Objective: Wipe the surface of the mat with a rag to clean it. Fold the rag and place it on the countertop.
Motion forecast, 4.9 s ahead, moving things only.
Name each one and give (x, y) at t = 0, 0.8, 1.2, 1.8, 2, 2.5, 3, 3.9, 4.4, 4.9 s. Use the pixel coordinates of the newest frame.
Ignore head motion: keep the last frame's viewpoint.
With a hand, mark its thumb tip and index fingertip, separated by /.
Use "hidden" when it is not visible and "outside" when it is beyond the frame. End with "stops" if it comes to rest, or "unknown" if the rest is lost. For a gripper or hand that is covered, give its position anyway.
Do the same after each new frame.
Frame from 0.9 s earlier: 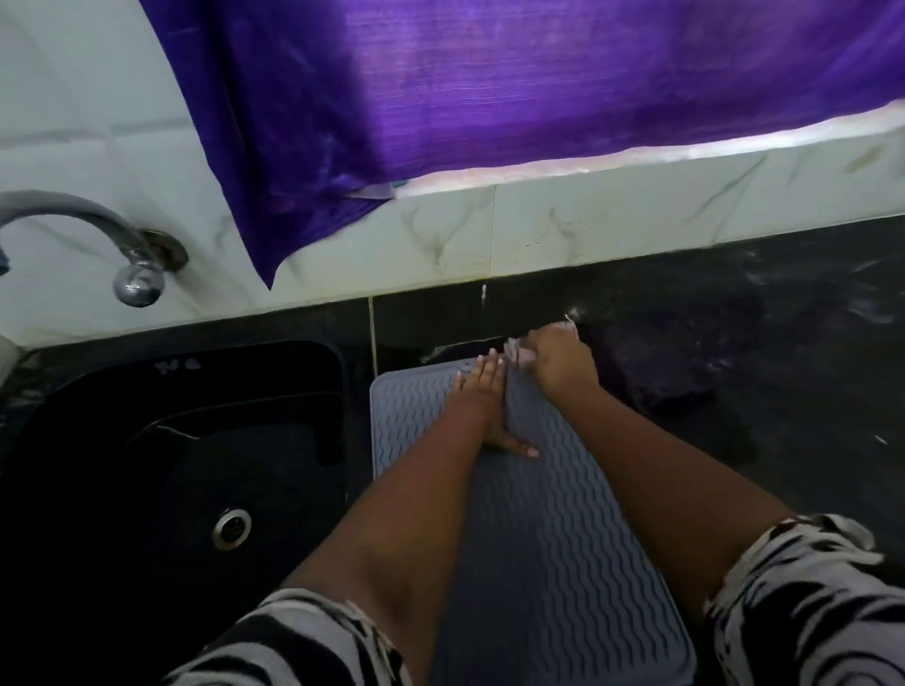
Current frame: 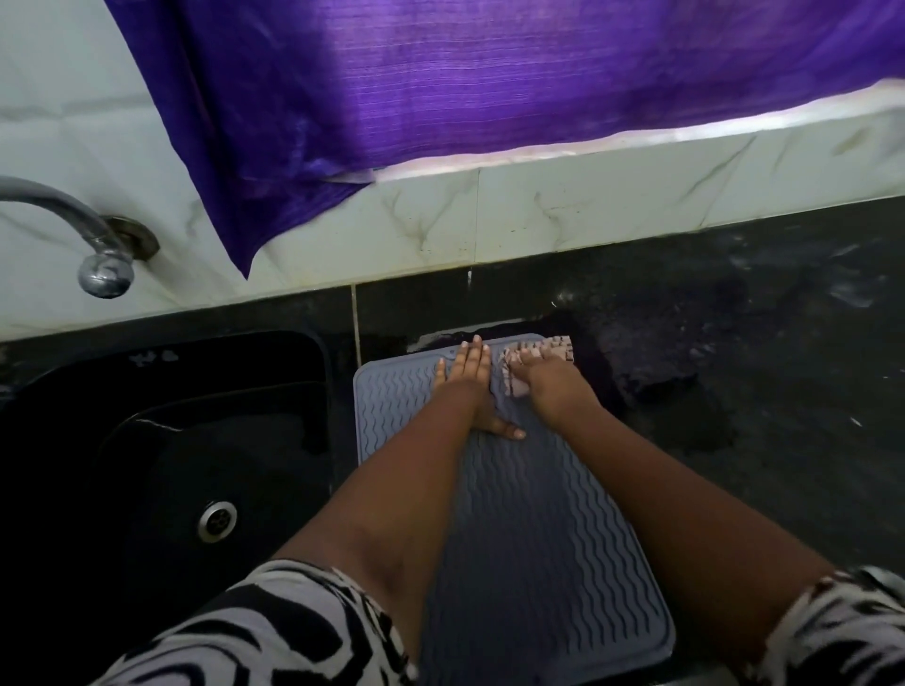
pink checkered rag: (537, 362) (562, 445) (559, 450) (606, 498) (599, 517) (607, 557) (646, 649) (705, 659) (679, 563) (708, 375)
left hand: (523, 436)/(480, 342) (522, 487)/(508, 376) (535, 532)/(532, 412) (553, 571)/(540, 438) (557, 633)/(552, 480) (565, 623)/(542, 488) (568, 601)/(530, 486) outside/(697, 591) (657, 537)/(661, 518) (687, 394)/(687, 374)
right hand: (522, 376)/(515, 361) (546, 464)/(540, 446) (565, 467)/(556, 451) (604, 510)/(602, 514) (582, 549)/(573, 515) (614, 581)/(613, 566) outside/(613, 645) outside/(708, 634) (701, 529)/(733, 568) (732, 382)/(711, 364)

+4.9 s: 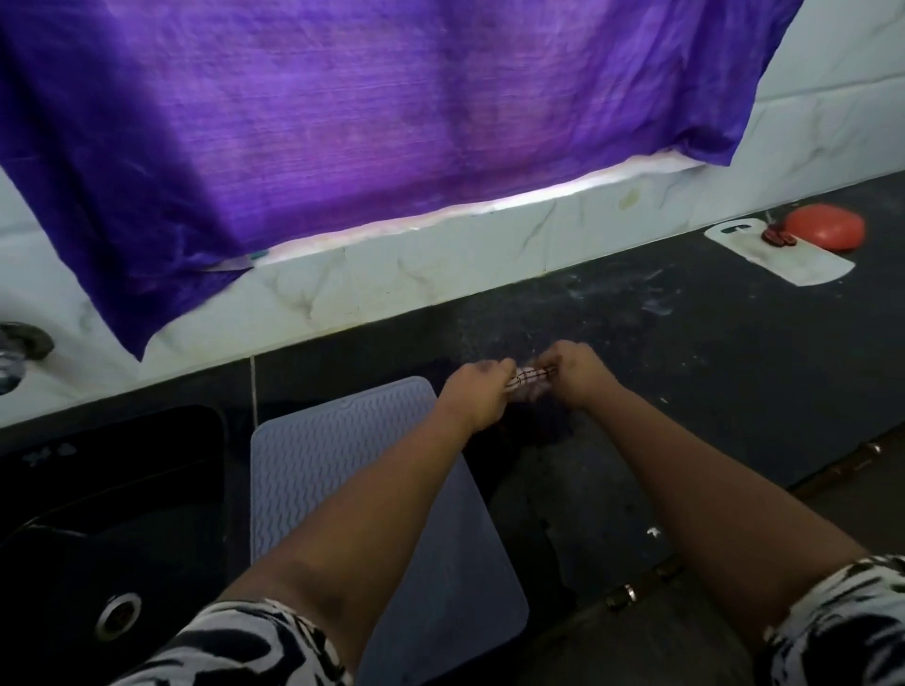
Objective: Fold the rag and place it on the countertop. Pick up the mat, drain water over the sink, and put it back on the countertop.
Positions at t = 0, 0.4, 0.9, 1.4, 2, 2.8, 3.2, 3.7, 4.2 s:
gray ribbed silicone mat: (373, 521) (373, 521) (373, 521) (373, 521) (367, 506) (306, 264) (348, 352) (382, 464) (390, 477)
pink checkered rag: (529, 379) (533, 414) (526, 416) (535, 420) stops
left hand: (511, 395)/(511, 380) (524, 432)/(519, 404) (500, 435)/(473, 399) outside/(342, 613) outside/(338, 633) (146, 184)/(161, 177) (273, 431)/(275, 418) (317, 629)/(332, 597) (314, 662)/(327, 599)
right hand: (543, 381)/(530, 370) (568, 411)/(545, 399) (507, 409)/(505, 382) outside/(396, 579) (447, 607)/(424, 577) (349, 152)/(326, 143) (407, 376)/(398, 364) (480, 552)/(462, 525) (492, 579)/(468, 546)

